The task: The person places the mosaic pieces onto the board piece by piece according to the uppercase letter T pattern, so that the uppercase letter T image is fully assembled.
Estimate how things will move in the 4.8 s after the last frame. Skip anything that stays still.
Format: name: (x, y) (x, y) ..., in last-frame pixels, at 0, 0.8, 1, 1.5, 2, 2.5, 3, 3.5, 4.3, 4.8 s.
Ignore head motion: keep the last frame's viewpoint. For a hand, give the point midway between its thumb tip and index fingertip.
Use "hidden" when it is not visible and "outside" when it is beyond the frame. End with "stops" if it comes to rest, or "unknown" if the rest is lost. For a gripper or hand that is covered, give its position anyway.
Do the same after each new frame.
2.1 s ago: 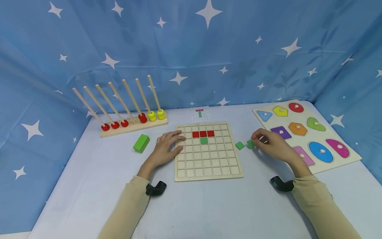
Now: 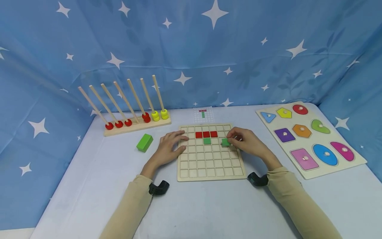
green square mosaic tile: (226, 142) (222, 143) (220, 143) (213, 144) (210, 145) (208, 148) stops
right hand: (231, 140) (227, 140) (225, 140) (218, 141) (214, 144) (212, 145) (212, 146) (219, 142) (243, 146) (245, 145)

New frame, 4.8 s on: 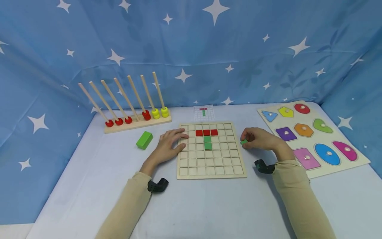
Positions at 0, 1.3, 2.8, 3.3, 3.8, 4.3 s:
green square mosaic tile: (244, 142) (242, 138) (229, 138) (225, 140) (221, 142) (217, 145)
right hand: (246, 144) (246, 134) (233, 135) (230, 137) (225, 139) (222, 142)

